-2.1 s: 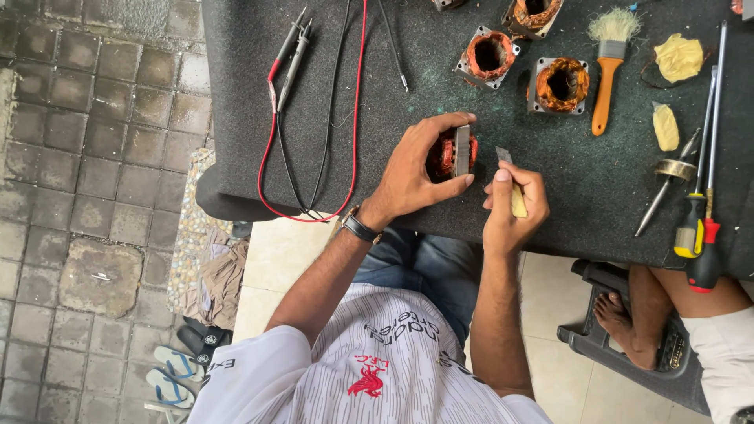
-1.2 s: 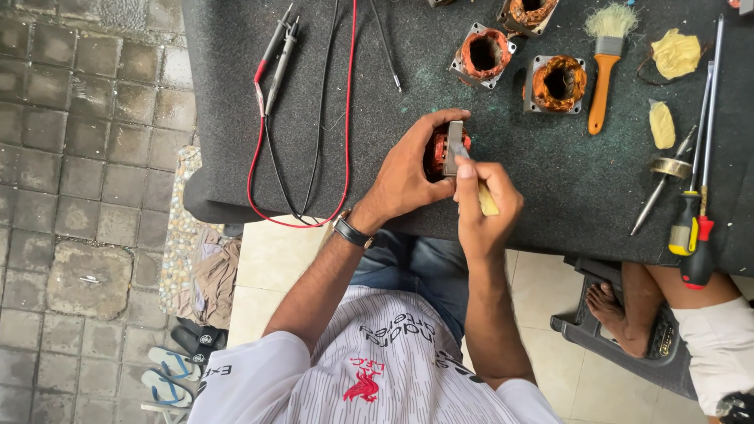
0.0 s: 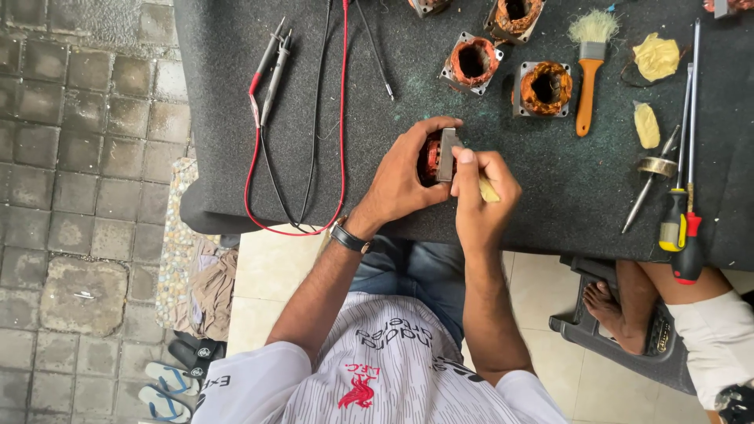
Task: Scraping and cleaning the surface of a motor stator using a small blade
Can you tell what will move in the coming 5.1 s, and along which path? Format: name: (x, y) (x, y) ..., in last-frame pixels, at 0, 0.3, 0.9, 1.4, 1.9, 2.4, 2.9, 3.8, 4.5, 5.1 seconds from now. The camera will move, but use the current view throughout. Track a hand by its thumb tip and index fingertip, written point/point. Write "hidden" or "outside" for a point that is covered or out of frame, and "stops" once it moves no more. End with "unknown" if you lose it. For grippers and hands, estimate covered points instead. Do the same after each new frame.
right hand: (468, 152)/(454, 156) (473, 148)/(460, 150) (472, 155)/(458, 159) (474, 162)/(461, 168) (475, 157)/(462, 166) (474, 159)/(460, 168) (475, 160)/(462, 170) (474, 162)/(461, 170) (476, 159)/(463, 163) (478, 156)/(463, 160)

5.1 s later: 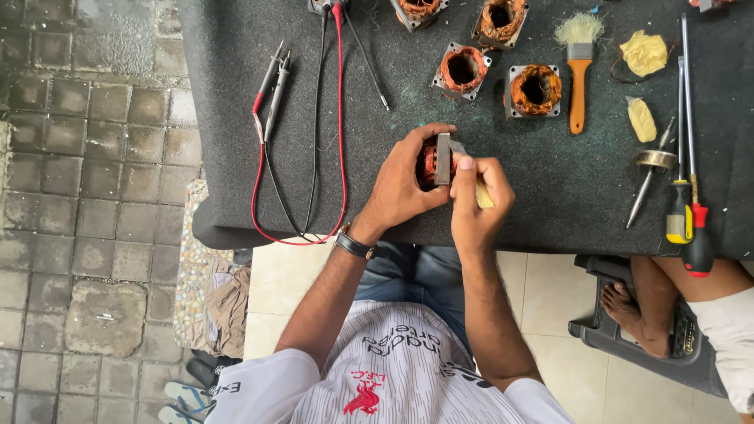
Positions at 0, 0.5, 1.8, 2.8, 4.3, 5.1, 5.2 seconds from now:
small blade with yellow taped handle: (474, 180) (471, 178) (471, 183) (477, 188) (469, 173) (497, 172) (495, 170)
motor stator with red-orange windings: (441, 159) (439, 158) (440, 159) (442, 163) (437, 164) (460, 175) (465, 175)
right hand: (468, 155)/(455, 160) (465, 160)/(453, 163) (466, 162)/(454, 168) (470, 168)/(458, 172) (463, 151)/(453, 165) (488, 153)/(484, 158) (488, 153)/(483, 159)

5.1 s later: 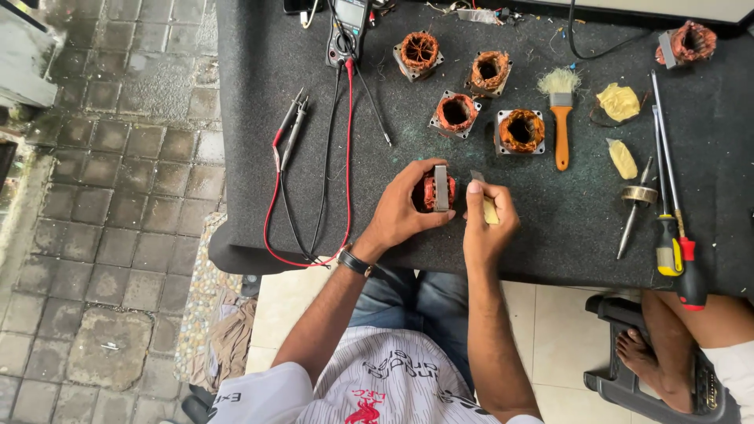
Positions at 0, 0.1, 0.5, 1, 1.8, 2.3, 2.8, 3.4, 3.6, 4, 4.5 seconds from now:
small blade with yellow taped handle: (485, 200) (484, 198) (483, 204) (481, 203) (480, 202) (479, 201) (479, 200) (499, 208) (483, 213) (463, 220) (459, 209)
motor stator with red-orange windings: (439, 190) (442, 189) (452, 49) (439, 25) (445, 29) (417, 53) stops
motor stator with copper-brown windings: (488, 73) (488, 73) (488, 73) (488, 73) (488, 73) (494, 65) (489, 69) (442, 183) (438, 179) stops
left hand: (453, 219)/(446, 159) (455, 215)/(447, 156) (450, 66)/(436, 9) (443, 49)/outside (461, 37)/(427, 24) (508, 81)/(484, 58) (489, 96)/(494, 27) (443, 207)/(453, 143) (450, 211)/(442, 141) (448, 206)/(448, 153) (448, 205)/(446, 153)
right hand: (476, 183)/(474, 188) (476, 183)/(473, 188) (473, 183)/(469, 194) (470, 181)/(467, 193) (469, 181)/(466, 189) (468, 180)/(465, 188) (466, 181)/(464, 190) (495, 194)/(485, 191) (497, 205)/(472, 199) (461, 201)/(449, 203) (456, 185)/(442, 199)

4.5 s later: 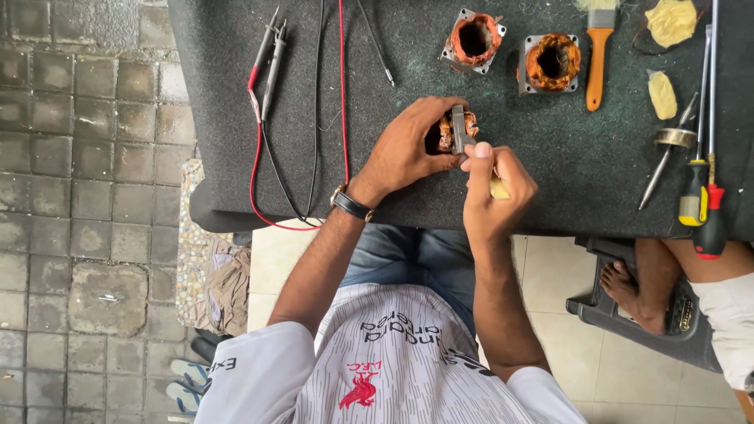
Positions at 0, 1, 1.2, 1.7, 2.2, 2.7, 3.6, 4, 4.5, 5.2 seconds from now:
small blade with yellow taped handle: (487, 173) (484, 168) (485, 189) (489, 172) (529, 180) (504, 207) (494, 180) (495, 179) (493, 187) (493, 189)
motor stator with copper-brown windings: (457, 130) (458, 129) (458, 131) (460, 131) (462, 136) (460, 148) stops
left hand: (467, 164)/(469, 100) (465, 164)/(469, 99) (466, 163)/(471, 99) (466, 166)/(470, 101) (469, 177)/(486, 118) (470, 184)/(473, 114) stops
right hand: (485, 145)/(465, 160) (482, 142)/(467, 162) (484, 162)/(468, 184) (486, 145)/(471, 153) (527, 164)/(513, 158) (502, 187)/(484, 188) (491, 152)/(470, 158) (489, 151)/(468, 160) (490, 151)/(469, 161) (487, 155)/(470, 167)

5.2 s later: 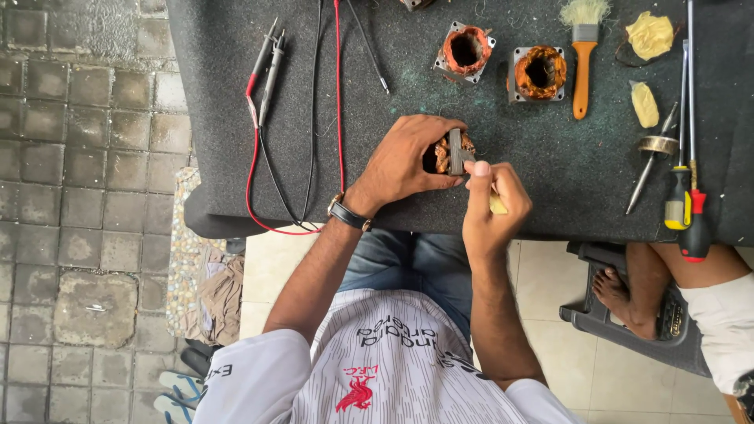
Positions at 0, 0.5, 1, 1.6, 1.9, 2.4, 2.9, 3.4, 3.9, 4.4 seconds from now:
small blade with yellow taped handle: (487, 191) (482, 175) (482, 183) (480, 169) (478, 171) (480, 175) (482, 190) (483, 174) (484, 179) (483, 181)
right hand: (481, 158)/(465, 169) (478, 147)/(463, 162) (476, 154)/(462, 174) (476, 142)/(462, 162) (474, 142)/(462, 164) (477, 148)/(466, 165) (479, 158)/(466, 175) (481, 147)/(466, 163) stops

